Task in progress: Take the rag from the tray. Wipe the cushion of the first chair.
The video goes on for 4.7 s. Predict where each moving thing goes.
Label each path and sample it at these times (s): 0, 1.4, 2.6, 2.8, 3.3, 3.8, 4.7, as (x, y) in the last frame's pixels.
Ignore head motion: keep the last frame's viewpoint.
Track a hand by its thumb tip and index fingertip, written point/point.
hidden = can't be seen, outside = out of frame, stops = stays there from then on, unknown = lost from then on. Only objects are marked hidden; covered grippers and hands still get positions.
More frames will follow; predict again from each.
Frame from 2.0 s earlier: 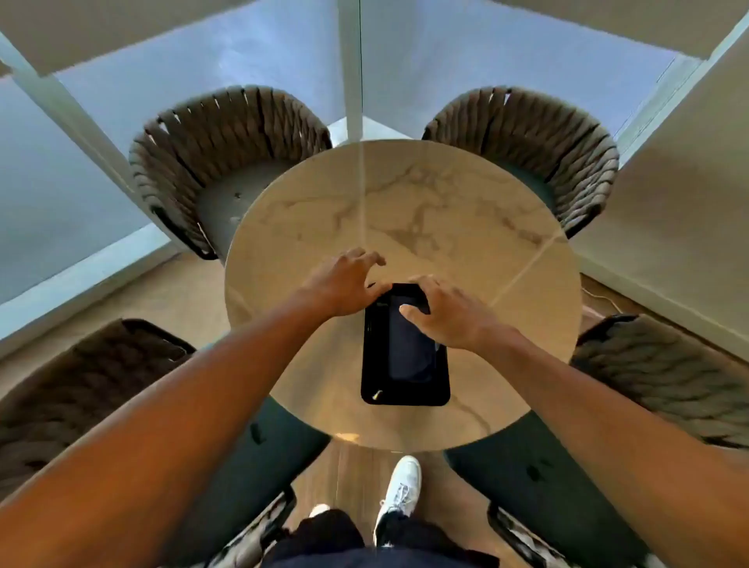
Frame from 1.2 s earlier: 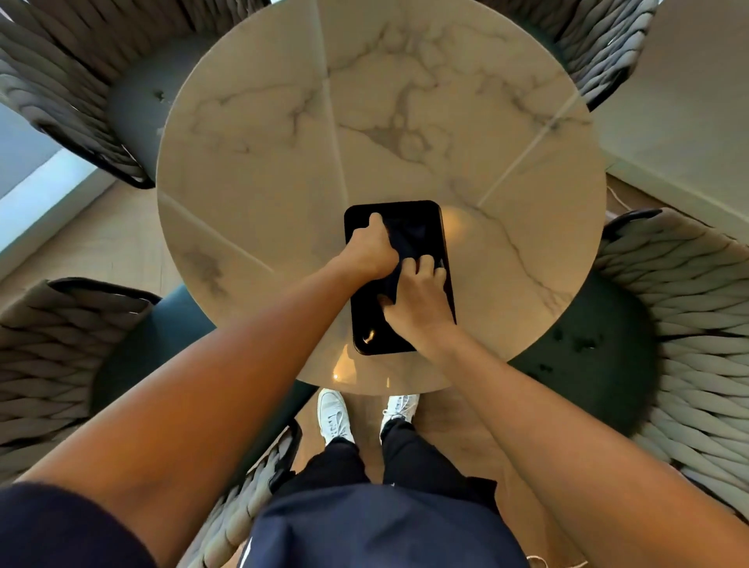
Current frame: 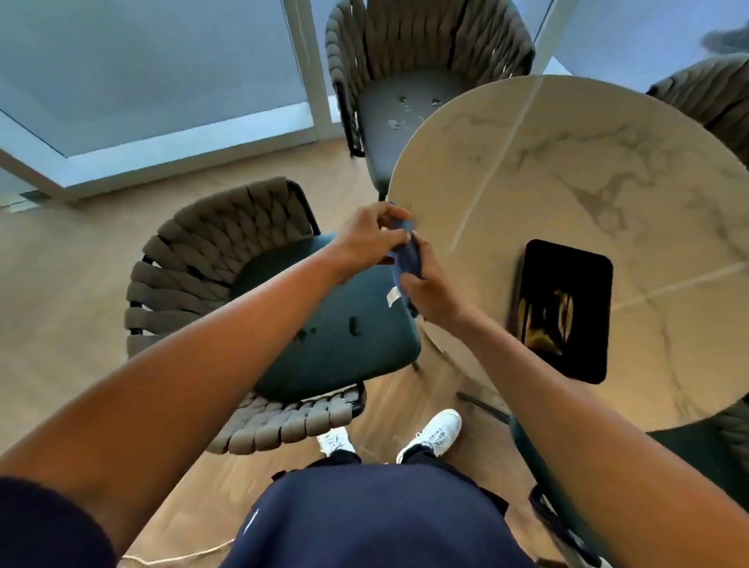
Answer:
blue rag: (407, 254) (340, 309) (307, 340) (309, 350) (287, 313) (297, 341) (307, 338)
left hand: (404, 236)/(408, 220) (287, 342)/(267, 334) (276, 338)/(262, 325) (275, 339)/(262, 323) (271, 334)/(260, 319) (272, 326)/(259, 311) (281, 324)/(264, 312)
right hand: (399, 269)/(402, 235) (340, 328)/(345, 306) (317, 355)/(307, 341) (318, 349)/(308, 344) (294, 327)/(289, 310) (306, 337)/(295, 337) (318, 331)/(308, 331)

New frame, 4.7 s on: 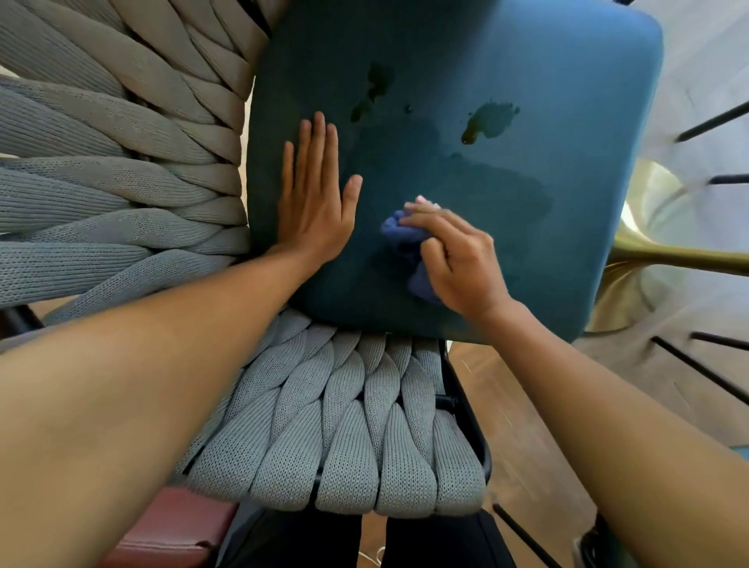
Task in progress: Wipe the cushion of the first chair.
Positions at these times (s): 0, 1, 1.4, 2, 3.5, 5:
blue rag: (411, 244) (397, 208) (412, 192) (444, 228) (491, 145) (435, 244)
left hand: (353, 176)/(325, 128) (353, 199)/(331, 161) (431, 198)/(379, 154) (429, 230)/(438, 198) (510, 158)/(521, 122) (361, 219)/(354, 168)
right hand: (435, 235)/(408, 221) (407, 190)/(412, 148) (516, 200)/(542, 156) (516, 192)/(549, 149) (538, 204)/(578, 164) (444, 244)/(426, 235)

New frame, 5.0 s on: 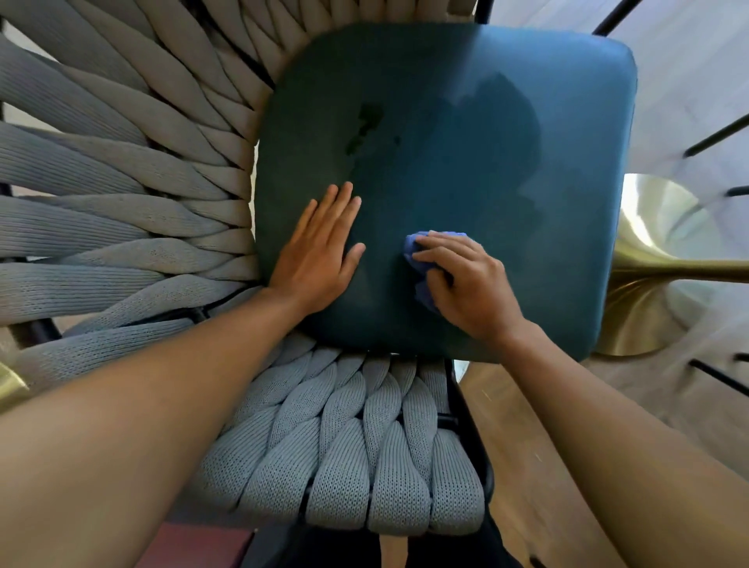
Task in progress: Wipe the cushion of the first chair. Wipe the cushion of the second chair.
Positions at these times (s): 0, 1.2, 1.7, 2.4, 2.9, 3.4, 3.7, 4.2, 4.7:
blue rag: (429, 260) (392, 152) (377, 174) (390, 309) (478, 348) (457, 318) (186, 171) outside outside
left hand: (359, 241)/(350, 194) (325, 190)/(313, 146) (323, 193)/(310, 144) (332, 210)/(330, 164) (426, 230)/(443, 318) (357, 257)/(378, 238) outside unknown
right hand: (438, 259)/(420, 252) (355, 161)/(348, 128) (381, 188)/(376, 138) (393, 289)/(376, 296) (494, 313)/(457, 308) (389, 417)/(432, 217) unknown

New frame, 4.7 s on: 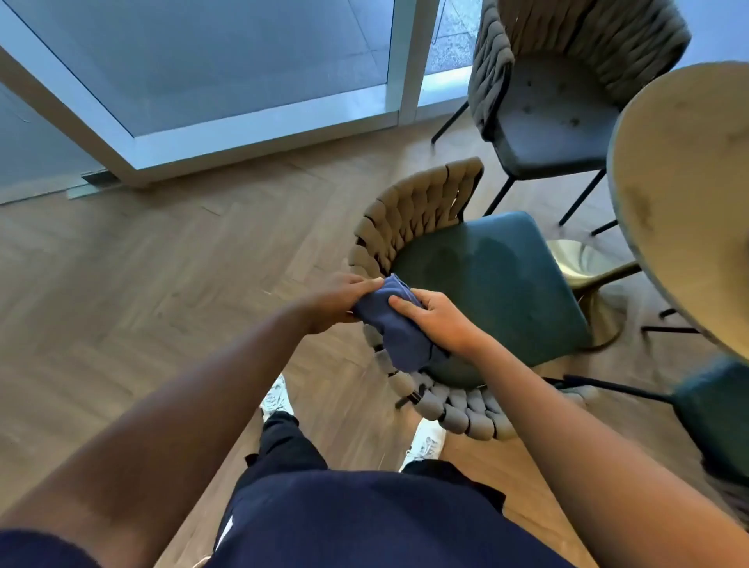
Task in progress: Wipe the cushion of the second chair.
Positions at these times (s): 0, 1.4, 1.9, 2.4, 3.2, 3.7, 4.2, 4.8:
blue rag: (398, 322) (378, 97) (468, 54) (528, 28) (553, 65) (539, 81) (526, 92) (537, 92)
left hand: (382, 279)/(384, 292) (374, 72)/(377, 76) (468, 21)/(467, 36) outside (526, 56)/(526, 57) (523, 68)/(527, 60) (520, 69)/(525, 62) (527, 78)/(535, 71)
right hand: (392, 299)/(389, 303) (361, 88)/(400, 85) (464, 51)/(485, 50) (529, 17)/(545, 25) (553, 59)/(562, 62) (532, 80)/(547, 71) (522, 90)/(520, 84) (531, 96)/(540, 86)

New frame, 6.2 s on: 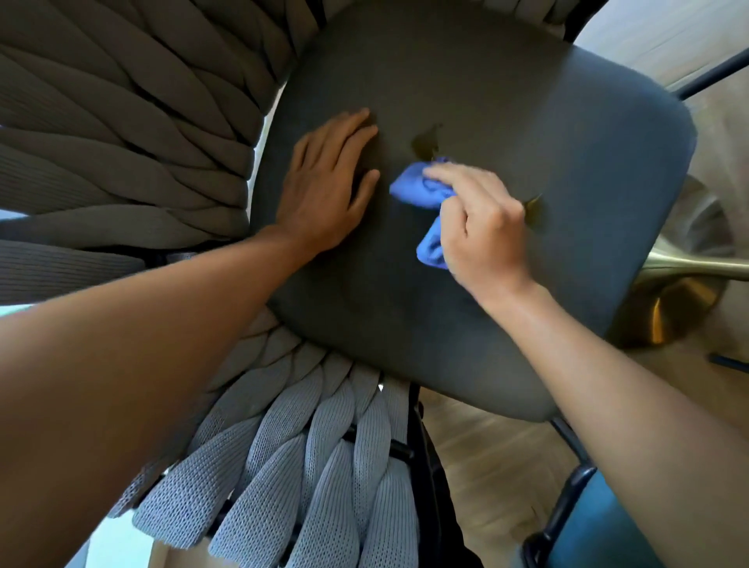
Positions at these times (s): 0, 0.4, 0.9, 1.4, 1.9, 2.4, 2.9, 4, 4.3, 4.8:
blue rag: (431, 208) (428, 134) (425, 198) (421, 204) (516, 288) (506, 254) (555, 202) (555, 333) (513, 316) (460, 373)
left hand: (371, 168)/(364, 123) (354, 148)/(344, 97) (361, 148)/(356, 93) (373, 162)/(376, 110) (462, 219)/(468, 169) (458, 220)/(470, 168) (463, 185)/(468, 148) (476, 261)/(488, 210) stops
right hand: (464, 198)/(438, 170) (428, 151)/(433, 98) (451, 186)/(417, 174) (437, 222)/(415, 193) (541, 308)/(532, 260) (523, 266)/(525, 220) (568, 211)/(598, 150) (567, 345)/(590, 300) (517, 339)/(535, 295) (473, 383)/(446, 349)

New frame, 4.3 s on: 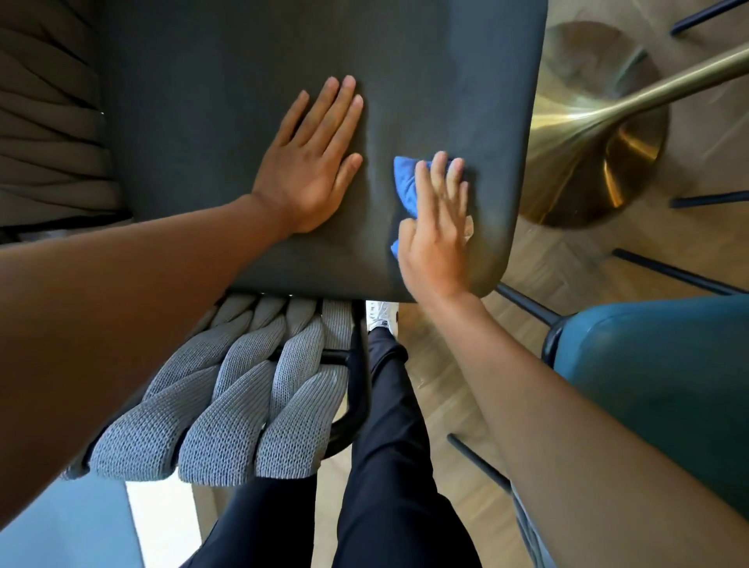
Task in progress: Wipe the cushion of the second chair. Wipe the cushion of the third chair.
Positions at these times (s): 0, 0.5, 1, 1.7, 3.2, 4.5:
blue rag: (415, 199) (381, 271) (390, 260) outside outside outside
left hand: (355, 151)/(352, 94) (349, 146)/(345, 93) (340, 138)/(385, 243) unknown
right hand: (425, 219)/(431, 171) (391, 273)/(364, 255) (405, 243)/(401, 119) unknown

